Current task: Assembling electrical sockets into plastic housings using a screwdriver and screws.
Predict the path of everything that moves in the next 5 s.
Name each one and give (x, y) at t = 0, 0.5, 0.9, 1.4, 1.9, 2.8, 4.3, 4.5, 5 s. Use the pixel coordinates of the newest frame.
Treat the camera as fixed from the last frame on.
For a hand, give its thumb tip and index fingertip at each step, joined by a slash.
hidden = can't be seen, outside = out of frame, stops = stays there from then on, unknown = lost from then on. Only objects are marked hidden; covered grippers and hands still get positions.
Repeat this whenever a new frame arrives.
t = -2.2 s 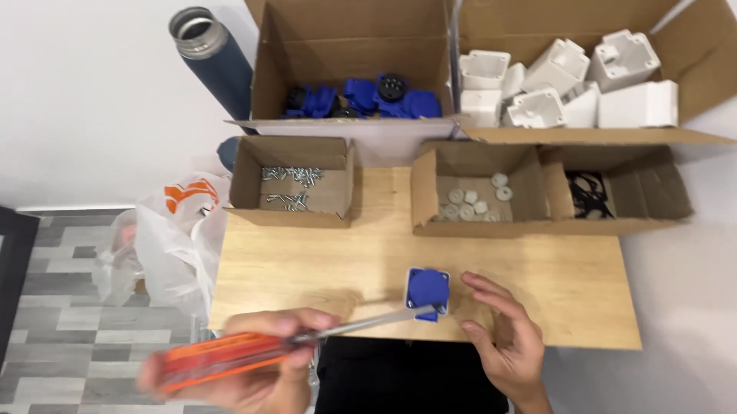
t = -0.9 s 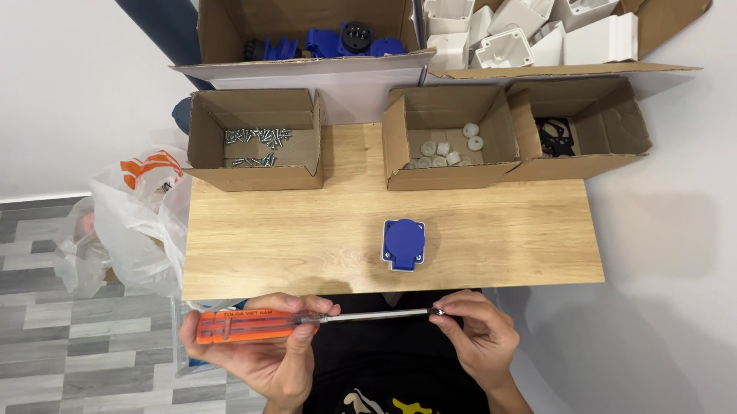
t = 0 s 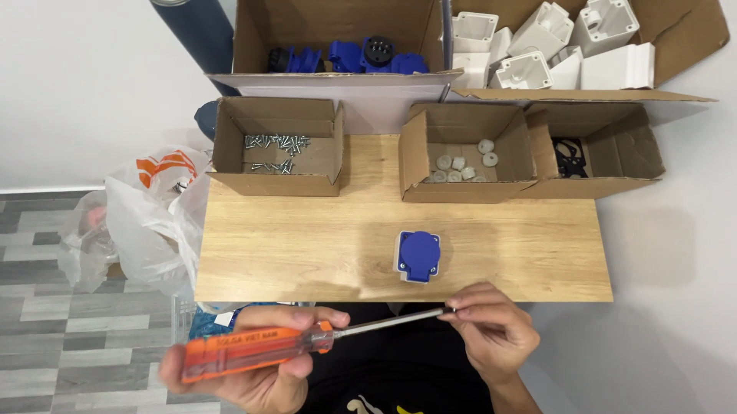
orange-handled screwdriver: (313, 338) (297, 338) (207, 319) (264, 250) (384, 204) (417, 213) (420, 263) (418, 256) (415, 240)
small silver screw: (451, 309) (445, 304) (386, 244) (373, 253) (407, 249) (419, 273) hidden hidden hidden
left hand: (230, 353)/(267, 337) (278, 357)/(159, 365) (145, 352)/(110, 351) (295, 256)/(131, 258) (410, 234)/(342, 152) (456, 199)/(399, 159) (479, 214)/(432, 188) (381, 225)/(417, 244) (482, 202)/(437, 146)
right hand: (441, 313)/(460, 316) (434, 310)/(454, 310) (396, 295)/(432, 229) (416, 278)/(415, 234) (421, 276)/(415, 233) (421, 278)/(415, 235) stops

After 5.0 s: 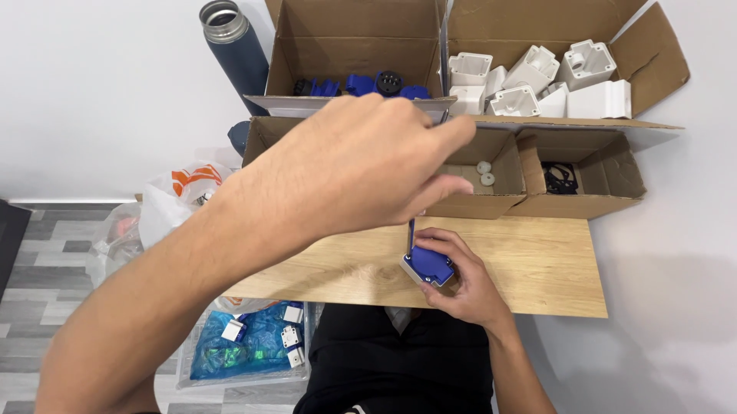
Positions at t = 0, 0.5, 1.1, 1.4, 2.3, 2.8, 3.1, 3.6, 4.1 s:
orange-handled screwdriver: (411, 228) (429, 225) hidden hidden hidden hidden hidden hidden hidden
left hand: (467, 197)/(430, 150) (393, 219)/(424, 229) (389, 217)/(416, 225) (423, 239)/(440, 212) (429, 239)/(434, 204) (400, 255)/(430, 236) (397, 261)/(421, 244) (406, 212)/(432, 219) (465, 203)/(425, 162)

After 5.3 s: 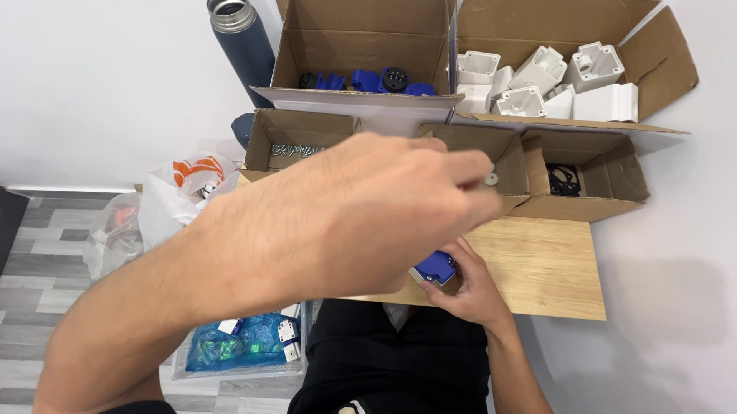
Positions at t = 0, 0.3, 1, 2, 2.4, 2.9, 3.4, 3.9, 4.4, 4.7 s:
orange-handled screwdriver: hidden hidden hidden (476, 203) (452, 222) (349, 207) (320, 228) (349, 234) (372, 236) (376, 237)
left hand: (396, 224)/(433, 230) (444, 233)/(440, 187) (427, 217)/(443, 224) (483, 235)/(519, 177) (453, 250)/(495, 198) (377, 226)/(315, 153) (308, 234)/(259, 228) (343, 241)/(299, 227) (355, 248)/(333, 240) (353, 246)/(337, 241)
right hand: (424, 281)/(424, 245) (423, 281)/(423, 248) (423, 282)/(420, 244) (426, 283)/(424, 246) (428, 285)/(427, 264) (426, 292)/(410, 254) (448, 254)/(443, 238) (489, 175)/(492, 162) (498, 159)/(496, 164) (497, 159)/(495, 168)

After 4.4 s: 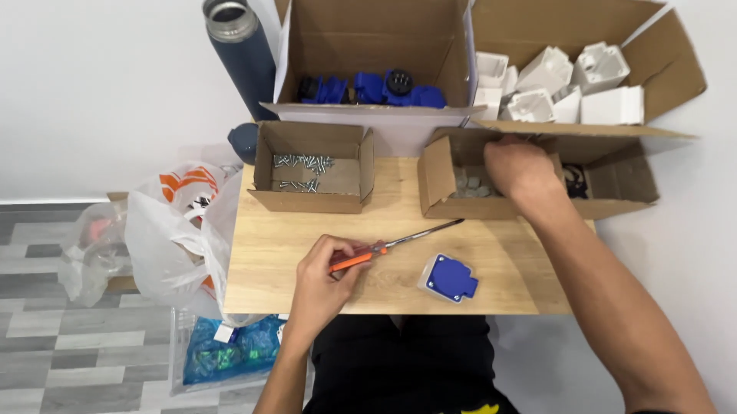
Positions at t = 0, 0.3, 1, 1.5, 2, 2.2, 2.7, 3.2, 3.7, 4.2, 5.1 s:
blue socket in white housing: (449, 278) (449, 278) (449, 278) (447, 277) (436, 268) stops
white plastic cable gland: hidden hidden hidden (518, 254) (479, 275) (472, 271) (468, 268) (466, 270) (461, 270) (471, 268) (470, 273)
left hand: (374, 264)/(352, 257) (372, 262)/(356, 258) (385, 256)/(374, 253) (463, 297)/(470, 258) (460, 287)/(445, 243) (460, 286)/(445, 241) (460, 284)/(444, 239) (457, 288)/(441, 241) (457, 284)/(439, 239) (456, 285)/(436, 236) (456, 289)/(442, 242)
right hand: (505, 160)/(501, 164) (504, 160)/(501, 168) (488, 172)/(485, 164) (514, 262)/(519, 246) (478, 287)/(483, 270) (475, 283)/(478, 267) (469, 280)/(469, 265) (475, 273)/(468, 268) (461, 277)/(469, 270) (473, 276)/(475, 258) (464, 282)/(475, 270)

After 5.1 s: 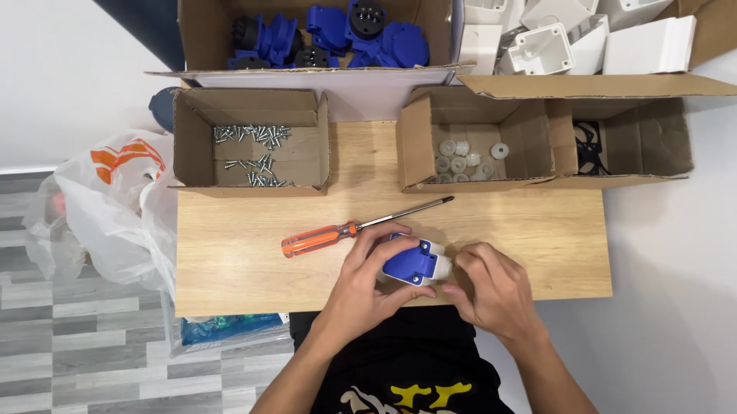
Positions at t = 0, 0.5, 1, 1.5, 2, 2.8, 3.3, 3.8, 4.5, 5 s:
blue socket in white housing: (415, 262) (411, 262) (397, 262) (394, 279) (388, 297) (403, 283) (387, 287) (293, 310) (148, 326) (231, 322)
left hand: (433, 294)/(417, 240) (432, 290)/(417, 240) (413, 271)/(386, 232) (407, 287)/(395, 257) (398, 312)/(369, 271) (396, 312)/(372, 246) (397, 323)/(372, 248) (299, 323)/(280, 289) (150, 324)/(135, 323) (222, 319)/(225, 322)
right hand: (444, 280)/(458, 263) (445, 270)/(451, 275) (428, 269)/(433, 277) (399, 313)/(417, 248) (425, 283)/(403, 257) (412, 316)/(407, 245) (395, 311)/(391, 263) (400, 312)/(393, 262) (455, 265)/(446, 231) (441, 274)/(434, 243)

